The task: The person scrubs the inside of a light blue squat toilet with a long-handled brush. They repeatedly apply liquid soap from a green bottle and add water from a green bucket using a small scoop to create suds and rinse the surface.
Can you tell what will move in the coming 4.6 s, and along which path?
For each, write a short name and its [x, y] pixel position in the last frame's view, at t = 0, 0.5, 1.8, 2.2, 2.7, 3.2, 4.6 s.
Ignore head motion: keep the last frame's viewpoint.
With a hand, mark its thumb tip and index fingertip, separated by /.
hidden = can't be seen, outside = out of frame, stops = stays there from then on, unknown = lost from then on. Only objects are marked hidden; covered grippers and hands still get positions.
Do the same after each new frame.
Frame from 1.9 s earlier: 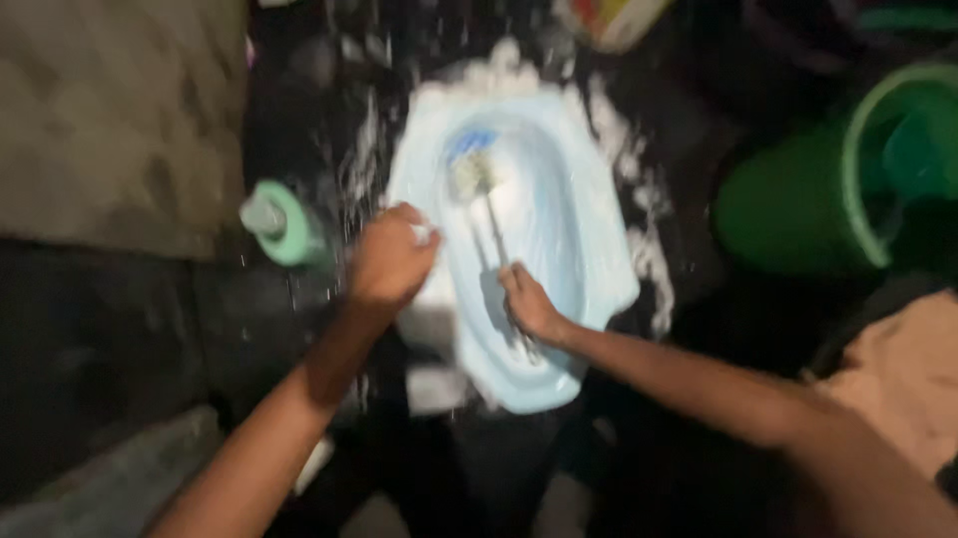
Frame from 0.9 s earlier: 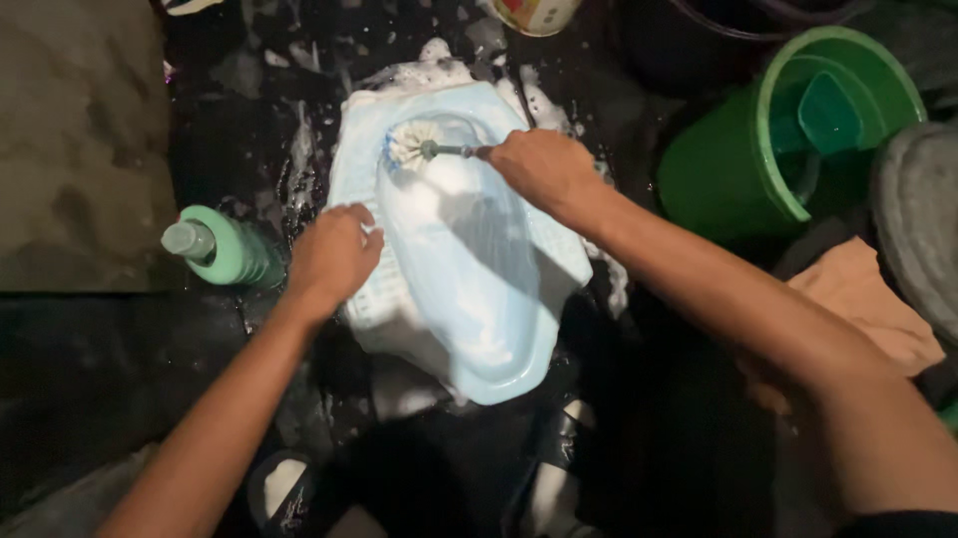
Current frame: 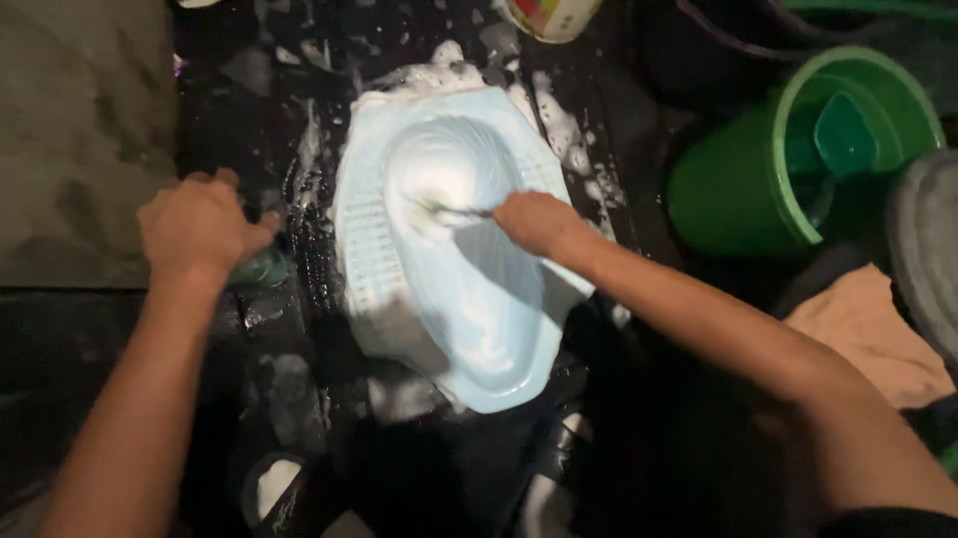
long-handled toilet brush with white and blue bristles: [479, 214] [520, 207] [516, 294] [503, 306] [515, 211] [559, 259] [495, 227]
left hand: [273, 222]/[228, 191] [272, 224]/[223, 200] [273, 223]/[227, 200] [270, 227]/[226, 204] [272, 229]/[230, 211] [274, 221]/[231, 208] [503, 247]/[502, 238]
right hand: [520, 205]/[517, 210] [523, 199]/[541, 206] [546, 273]/[541, 276] [533, 288]/[520, 289] [547, 234]/[556, 236] [604, 230]/[591, 235] [500, 246]/[491, 263]

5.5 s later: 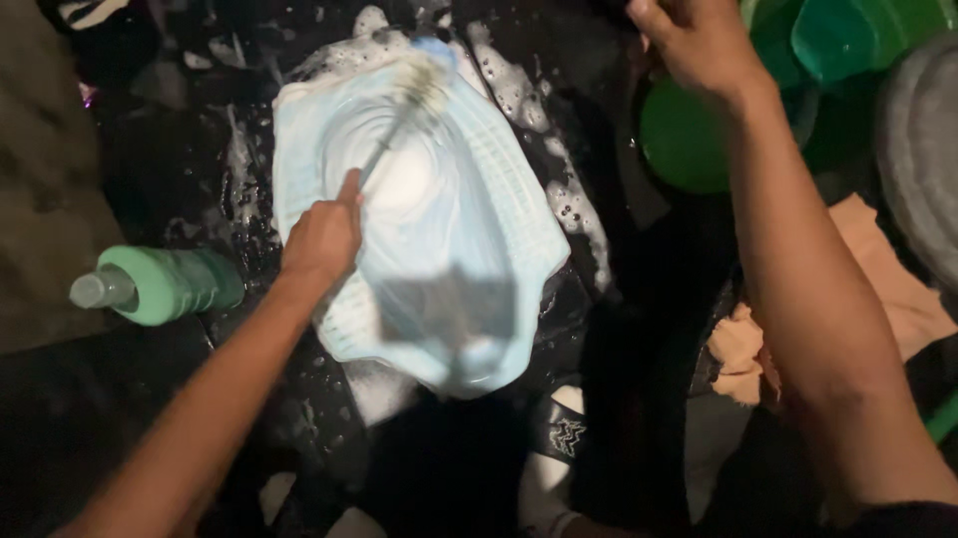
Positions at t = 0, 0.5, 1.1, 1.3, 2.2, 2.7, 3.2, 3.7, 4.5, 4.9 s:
long-handled toilet brush with white and blue bristles: [377, 154] [450, 255] [428, 161] [442, 231] [387, 214] [493, 258] [390, 196] [384, 190] [408, 219] [404, 194]
left hand: [364, 222]/[357, 223] [373, 270]/[409, 241] [390, 236]/[398, 197] [391, 279]/[413, 242] [387, 281]/[389, 262] [453, 315]/[464, 276] [393, 264]/[390, 247] [380, 239]/[372, 220] [392, 265]/[394, 242] [386, 246]/[389, 218]
right hand: [633, 19]/[638, 32] [614, 26]/[624, 39] [605, 37]/[610, 39] [604, 41]/[608, 42] [591, 58]/[598, 53] [587, 56]/[591, 53] [592, 54]/[598, 51] [585, 59]/[590, 57] [585, 56]/[591, 57] [582, 69]/[588, 68]

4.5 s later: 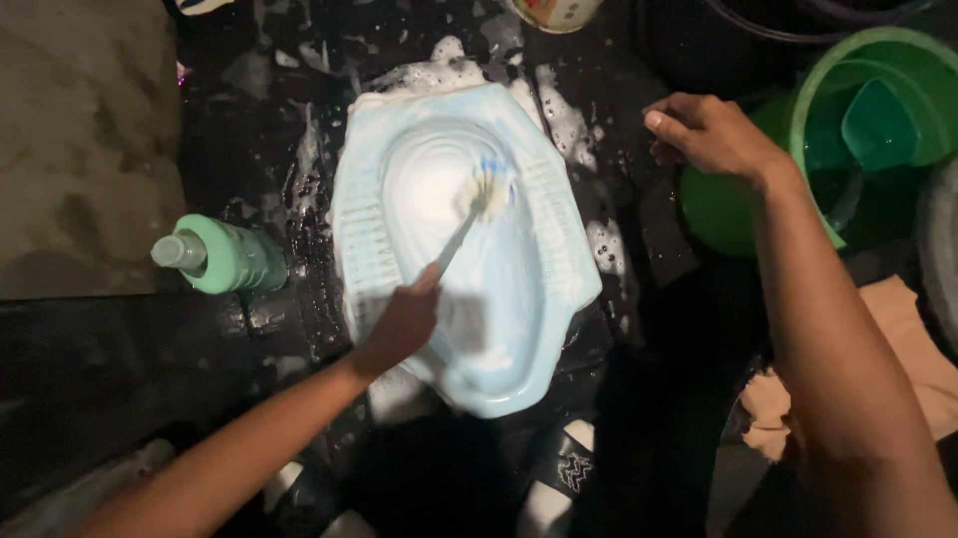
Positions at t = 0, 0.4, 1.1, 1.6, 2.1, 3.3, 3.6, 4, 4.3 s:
long-handled toilet brush with white and blue bristles: [457, 239] [462, 216] [448, 193] [471, 193] [451, 207] [448, 276] [453, 265] [443, 220] [441, 274]
left hand: [435, 280]/[439, 259] [438, 261]/[443, 236] [440, 250]/[431, 233] [449, 248]/[436, 238] [194, 156]/[157, 156] [226, 199]/[188, 191] [227, 197]/[192, 189] [224, 196]/[191, 192] [220, 194]/[189, 193]
right hand: [654, 115]/[656, 116] [648, 126]/[651, 125] [620, 169]/[632, 160] [464, 214]/[462, 228] [467, 212]/[474, 234] [468, 268]/[477, 246] [474, 248]/[484, 228] [475, 229]/[490, 218] [463, 251]/[466, 233]

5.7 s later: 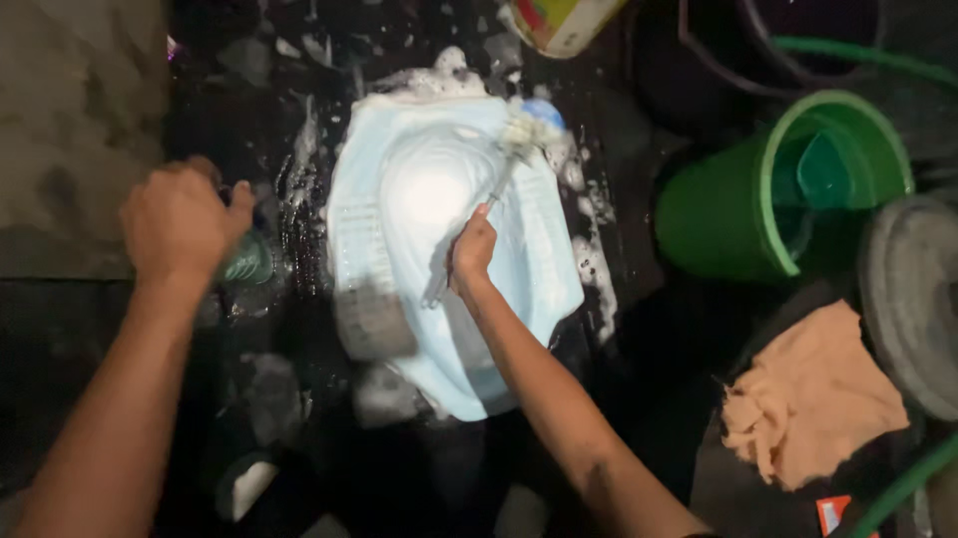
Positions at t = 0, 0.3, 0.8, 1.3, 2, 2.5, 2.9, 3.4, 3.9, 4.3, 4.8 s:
long-handled toilet brush with white and blue bristles: [494, 194] [465, 186] [431, 235] [460, 277] [450, 204] [469, 205] [462, 193] [446, 243] [454, 226] [460, 216] [484, 206]
right hand: [476, 219]/[464, 253] [463, 219]/[470, 246] [452, 249]/[469, 237] [491, 264]/[501, 245] [468, 242]/[488, 236] [487, 226]/[509, 226] [480, 238]/[494, 237] [471, 243]/[484, 236] [465, 241]/[466, 262] [455, 237]/[447, 272] [471, 224]/[466, 261]

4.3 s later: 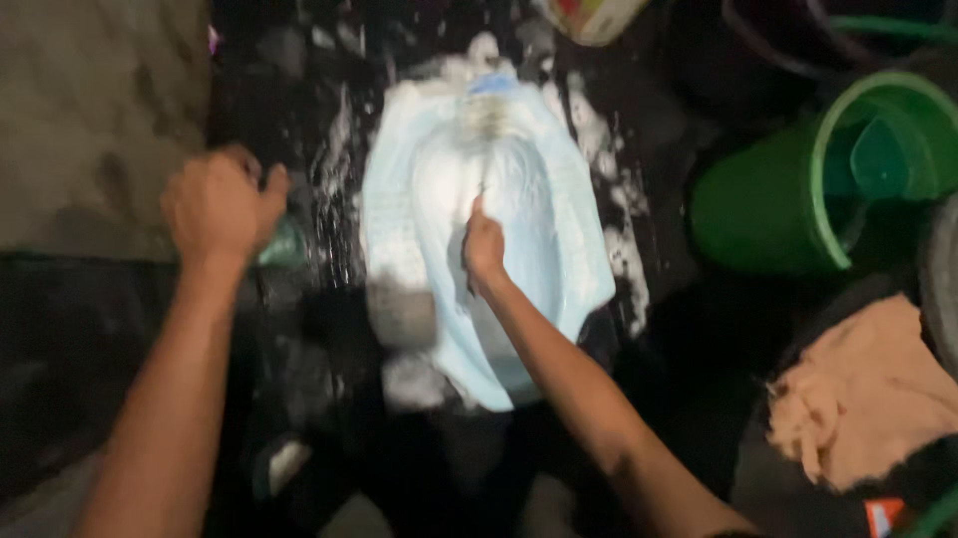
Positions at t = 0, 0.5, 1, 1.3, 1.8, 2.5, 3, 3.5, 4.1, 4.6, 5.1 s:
long-handled toilet brush with white and blue bristles: [482, 176] [507, 165] [522, 149] [507, 144] [463, 195] [472, 256] [486, 176] [497, 178] [494, 158] [510, 272] [508, 252]
left hand: [277, 166]/[251, 165] [275, 166]/[249, 164] [273, 172]/[245, 169] [266, 165]/[239, 164] [269, 166]/[244, 166] [278, 171]/[253, 173] [280, 172]/[253, 171] [379, 216]/[373, 212] [456, 223]/[466, 194] [451, 237]/[465, 207] [452, 260]/[474, 234]
right hand: [476, 199]/[468, 235] [493, 185]/[488, 224] [497, 188]/[499, 225] [492, 185]/[502, 221] [485, 211]/[514, 212] [488, 238]/[512, 233] [496, 216]/[522, 212] [485, 189]/[476, 229] [519, 183]/[551, 211] [772, 105]/[741, 141] [769, 82]/[730, 122]

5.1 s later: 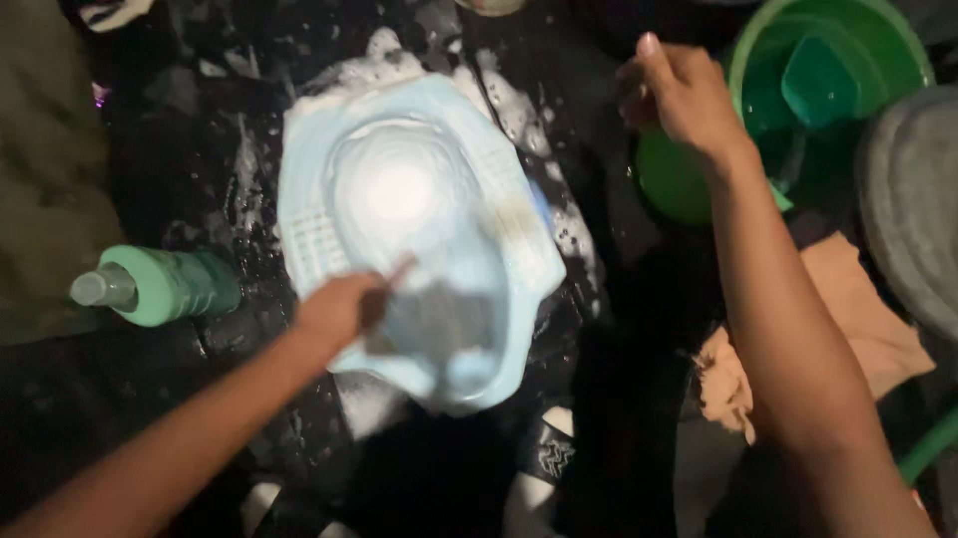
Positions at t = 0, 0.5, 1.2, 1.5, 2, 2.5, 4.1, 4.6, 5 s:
long-handled toilet brush with white and blue bristles: [437, 254] [412, 183] [458, 283] [455, 273] [381, 158] [410, 201] [428, 237] [436, 339] [429, 290]
left hand: [379, 275]/[398, 243] [382, 247]/[399, 209] [390, 274]/[421, 249] [385, 276]/[411, 249] [356, 252]/[369, 205] [352, 228]/[359, 189] [377, 263]/[398, 259] [388, 312]/[383, 310] [390, 310]/[390, 309]
right hand: [648, 26]/[625, 76] [646, 31]/[622, 76] [637, 38]/[619, 75] [630, 39]/[614, 71] [625, 49]/[609, 78] [621, 53]/[607, 82] [553, 103]/[535, 43] [600, 71]/[574, 45] [607, 71]/[576, 49]

